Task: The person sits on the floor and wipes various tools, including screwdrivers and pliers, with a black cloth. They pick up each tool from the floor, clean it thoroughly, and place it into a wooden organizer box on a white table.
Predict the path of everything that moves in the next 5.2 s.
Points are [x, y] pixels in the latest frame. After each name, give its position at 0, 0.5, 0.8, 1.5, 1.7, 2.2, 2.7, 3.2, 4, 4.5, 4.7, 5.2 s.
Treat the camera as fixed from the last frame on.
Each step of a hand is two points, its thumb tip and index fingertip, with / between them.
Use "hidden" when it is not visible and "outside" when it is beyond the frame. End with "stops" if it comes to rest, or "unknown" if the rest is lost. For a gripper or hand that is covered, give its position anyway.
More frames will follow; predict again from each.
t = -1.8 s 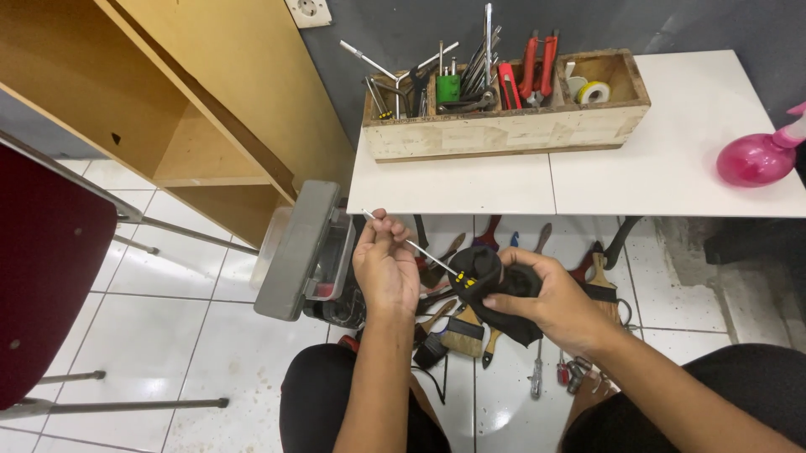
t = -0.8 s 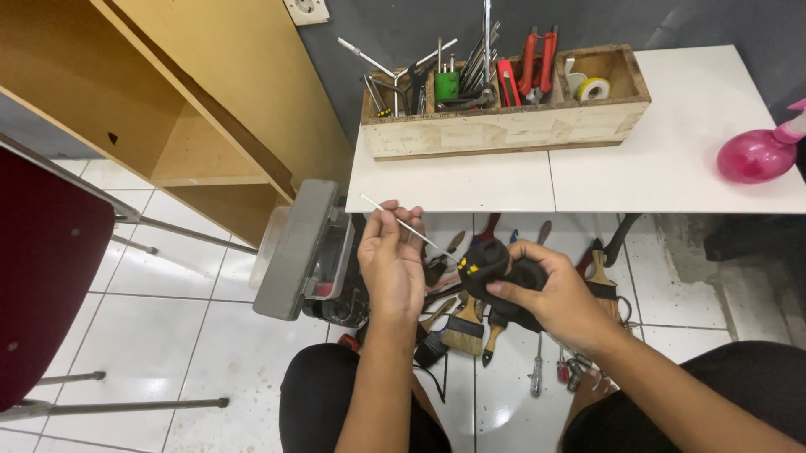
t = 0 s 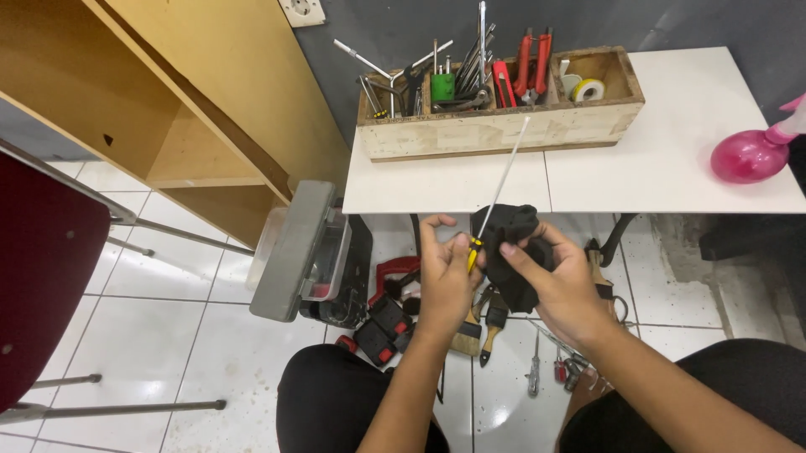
black cloth: [514, 252] [538, 237] [583, 208] [598, 195] [531, 237] [469, 238] [438, 249] [462, 248] [459, 248] [444, 239] [428, 234] [464, 247]
long screwdriver with yellow and black handle: [496, 198] [539, 211] [556, 221] [517, 220] [525, 231] [512, 221] [521, 119] [382, 49] [373, 76] stops
left hand: [461, 238]/[457, 222] [491, 249]/[491, 238] [507, 258]/[513, 249] [493, 247]/[495, 218] [504, 248]/[503, 219] [484, 236]/[480, 238] [435, 272]/[431, 260] [449, 271]/[434, 240] [453, 273]/[442, 251] [434, 263]/[427, 246] [419, 258]/[412, 216] [469, 263]/[461, 238]
right hand: [494, 245]/[511, 247] [521, 226]/[553, 229] [563, 191]/[599, 198] [631, 170]/[629, 172] [562, 207]/[530, 210] [505, 236]/[490, 231] [512, 127]/[502, 144] [380, 47]/[390, 65] [386, 111]/[389, 110] [396, 115]/[408, 96] [428, 151]/[437, 137] [470, 246]/[469, 239]

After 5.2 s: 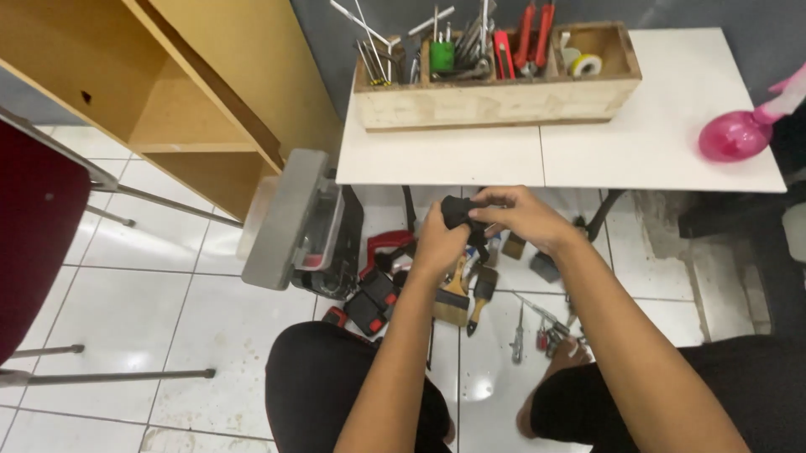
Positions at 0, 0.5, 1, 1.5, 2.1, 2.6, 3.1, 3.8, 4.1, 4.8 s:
black cloth: [461, 215] [486, 287] [477, 309] [484, 267] [465, 207] [487, 210] [496, 208] [480, 218] [474, 218] [493, 226]
clear-handled screwdriver: [519, 335] [519, 335] [512, 337] [503, 276] [511, 212] [517, 201] [514, 202] [489, 211] [487, 207] [501, 213]
left hand: [467, 230]/[458, 207] [483, 286]/[479, 275] [476, 311]/[473, 305] [483, 259]/[477, 259] [456, 201]/[469, 180] [485, 217]/[485, 188] [484, 216]/[487, 171] [474, 192]/[478, 189] [463, 186]/[469, 191] [483, 206]/[499, 195]
right hand: [468, 214]/[466, 207] [532, 281]/[533, 281] [509, 333]/[516, 336] [495, 274]/[499, 277] [500, 217]/[489, 216] [524, 224]/[531, 169] [516, 226]/[516, 205] [495, 223]/[492, 219] [495, 222]/[488, 224] [517, 220]/[504, 223]

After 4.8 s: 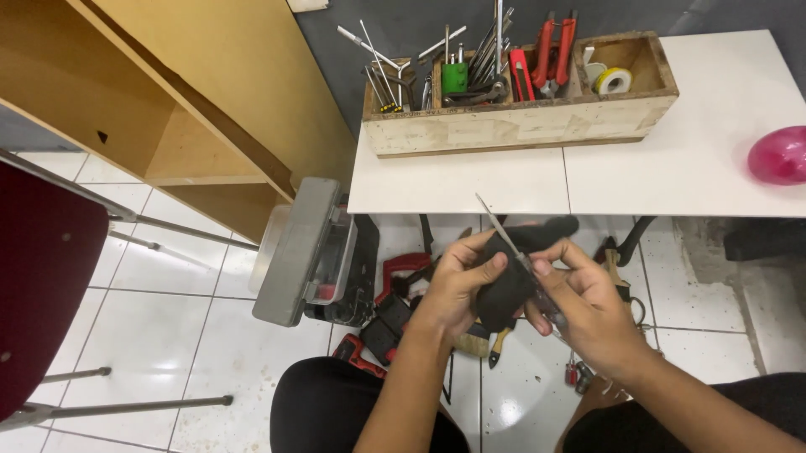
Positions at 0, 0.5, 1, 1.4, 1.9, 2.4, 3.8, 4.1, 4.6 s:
black cloth: [513, 271] [456, 244] [426, 229] [492, 264] [447, 240] [498, 275] [505, 316] [510, 294] [510, 310]
clear-handled screwdriver: [521, 258] [508, 283] [529, 269] [515, 274] [516, 263] [509, 252] [568, 242] [584, 231] [605, 215]
left hand: [501, 250]/[519, 235] [436, 213]/[445, 218] [428, 228]/[428, 218] [475, 236]/[489, 238] [414, 213]/[429, 202] [502, 236]/[509, 234] [527, 295]/[532, 290] [520, 268]/[535, 254] [531, 292]/[530, 296]
right hand: [539, 266]/[525, 266] [512, 310]/[518, 302] [550, 289]/[549, 282] [517, 297]/[521, 287] [524, 292]/[528, 256] [527, 268]/[511, 277] [546, 260]/[553, 255] [562, 243]/[569, 247] [593, 221]/[582, 223]

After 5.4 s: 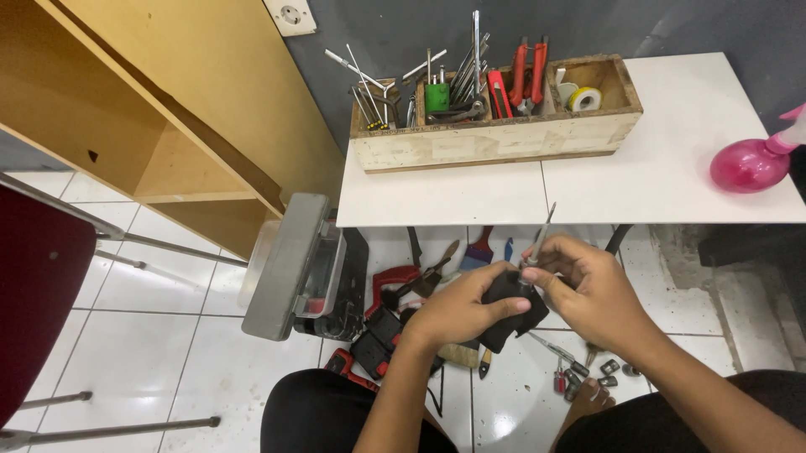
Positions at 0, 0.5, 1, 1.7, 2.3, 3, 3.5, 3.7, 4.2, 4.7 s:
black cloth: [511, 310] [511, 305] [522, 306] [501, 294] [495, 258] [497, 273] [515, 303] [510, 281] [490, 255] [467, 251]
clear-handled screwdriver: [536, 249] [531, 253] [540, 244] [558, 231] [542, 240] [541, 245] [556, 229] [571, 221] [504, 259] [502, 275]
left hand: [527, 302]/[526, 285] [536, 316]/[533, 272] [533, 292]/[529, 279] [510, 262]/[530, 272] [496, 251]/[512, 238] [503, 252]/[511, 262] [537, 315]/[532, 299] [521, 265]/[526, 264] [484, 248]/[490, 227] [437, 233]/[451, 229]
right hand: [530, 272]/[528, 261] [527, 275]/[521, 261] [533, 259]/[527, 246] [545, 246]/[544, 231] [530, 271]/[527, 251] [533, 256]/[530, 238] [548, 231]/[547, 221] [580, 214]/[560, 206] [506, 282]/[504, 264] [510, 294]/[497, 273]

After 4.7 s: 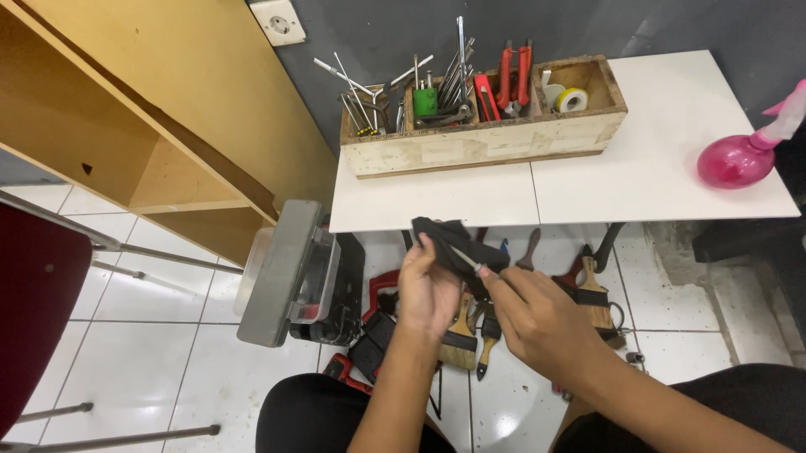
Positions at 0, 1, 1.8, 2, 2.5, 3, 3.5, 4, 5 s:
black cloth: [456, 252] [429, 249] [420, 252] [410, 252] [385, 239] [411, 236] [411, 230] [411, 231] [411, 249]
clear-handled screwdriver: [489, 274] [471, 284] [469, 285] [484, 270] [481, 243] [385, 79] [372, 105] [375, 109] hidden
left hand: [426, 234]/[439, 230] [400, 228]/[408, 225] [390, 225]/[404, 223] [378, 222]/[392, 222] [390, 224]/[401, 230] [414, 245]/[413, 246] [415, 239]/[407, 248] [416, 243]/[405, 245] [408, 231]/[414, 241]
right hand: [497, 292]/[484, 272] [488, 302]/[477, 294] [490, 306]/[480, 297] [491, 288]/[478, 270] [477, 270]/[479, 256] [383, 95]/[390, 82] [384, 124]/[388, 130] [391, 124]/[398, 126] [451, 179]/[447, 183]

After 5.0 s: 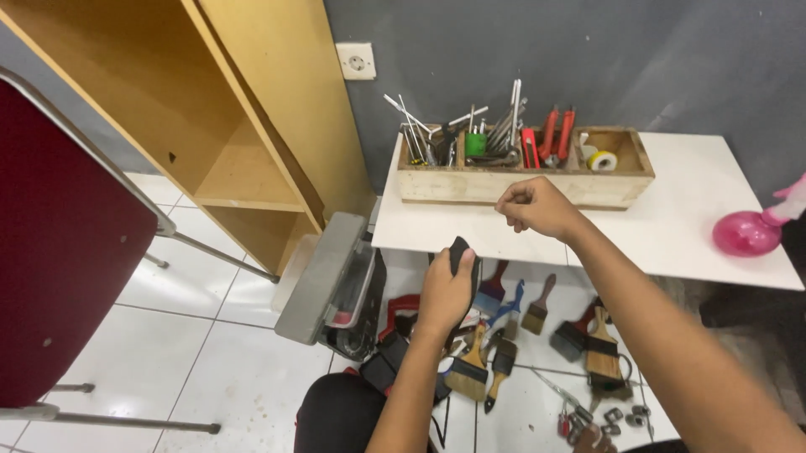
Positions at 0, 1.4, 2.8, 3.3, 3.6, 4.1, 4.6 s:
black cloth: [462, 264] [499, 382] [505, 291] [493, 299] stops
tester screwdriver with clear and green handle: hidden [541, 368] [520, 276] [502, 279] [498, 278] [501, 279] [505, 284]
left hand: [466, 247]/[463, 259] [498, 361]/[493, 364] [511, 277]/[511, 268] [500, 279]/[505, 275] [498, 278]/[504, 272] [502, 280]/[508, 272] [503, 284]/[509, 278]
right hand: [501, 209]/[496, 213] [544, 376]/[542, 369] [531, 286]/[523, 269] [509, 297]/[512, 284] [508, 302]/[504, 288] [511, 304]/[512, 281] [512, 307]/[512, 288]

